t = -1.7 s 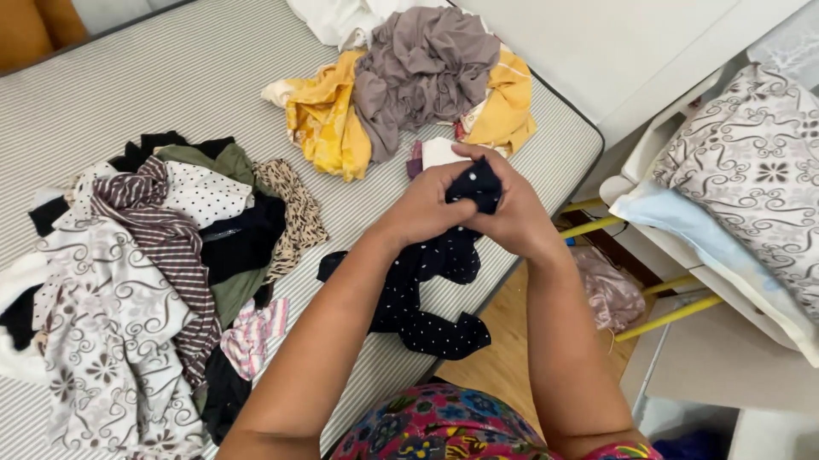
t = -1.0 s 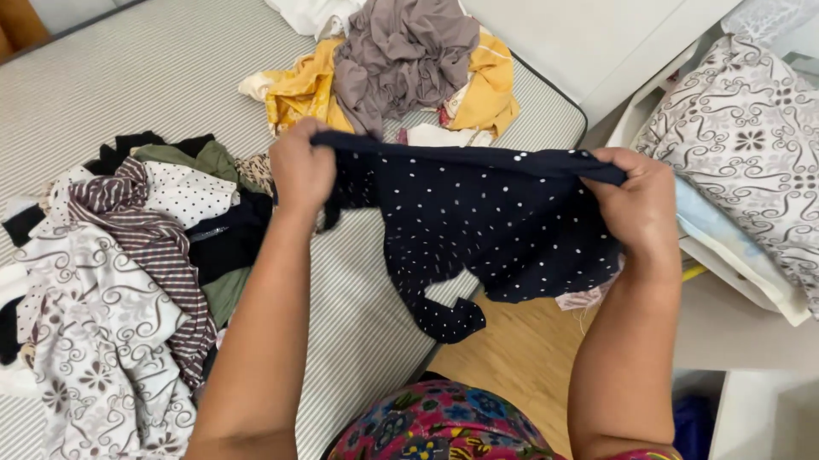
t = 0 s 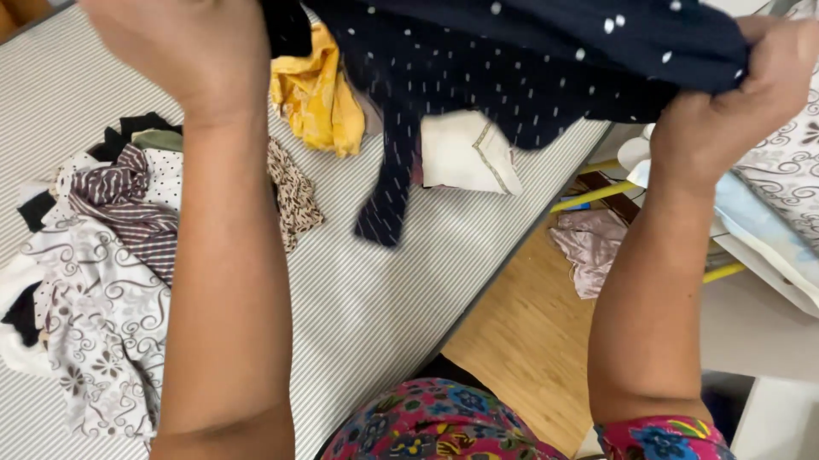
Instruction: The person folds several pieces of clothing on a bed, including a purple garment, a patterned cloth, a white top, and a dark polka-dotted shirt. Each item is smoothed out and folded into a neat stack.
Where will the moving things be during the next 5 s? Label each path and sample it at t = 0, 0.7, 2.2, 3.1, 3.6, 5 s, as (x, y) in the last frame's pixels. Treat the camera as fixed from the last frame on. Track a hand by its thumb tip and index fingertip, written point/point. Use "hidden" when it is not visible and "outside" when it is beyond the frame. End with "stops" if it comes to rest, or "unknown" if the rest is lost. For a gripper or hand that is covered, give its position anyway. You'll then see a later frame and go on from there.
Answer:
navy shirt with white polka dots: (499, 64) (368, 237) (384, 254) (388, 252) (387, 244) (386, 254)
right hand: (698, 74)/(711, 48) (471, 300)/(456, 296) (443, 191)/(442, 195) (479, 208)/(491, 209) (496, 200)/(495, 202) (492, 223)/(499, 224)

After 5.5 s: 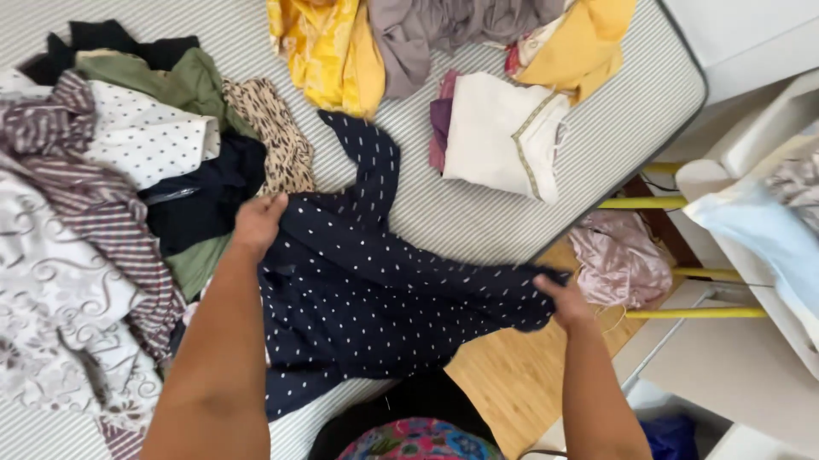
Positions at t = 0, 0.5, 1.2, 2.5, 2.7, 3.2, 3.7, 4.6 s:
navy shirt with white polka dots: (377, 287) (435, 275) (467, 189) (376, 265) (379, 260) (372, 268) (355, 284) (357, 258)
left hand: (283, 197)/(282, 198) (286, 181)/(279, 163) outside/(199, 5) (245, 344)/(232, 344) (240, 344)/(228, 344) (283, 333)/(255, 311) (321, 270)/(306, 251) (237, 333)/(242, 327)
right hand: (534, 285)/(538, 271) (663, 285)/(676, 261) (743, 234)/(803, 196) (486, 312)/(504, 278) (485, 309)/(507, 274) (413, 331)/(420, 291) (368, 263)/(360, 227) (454, 280)/(438, 269)

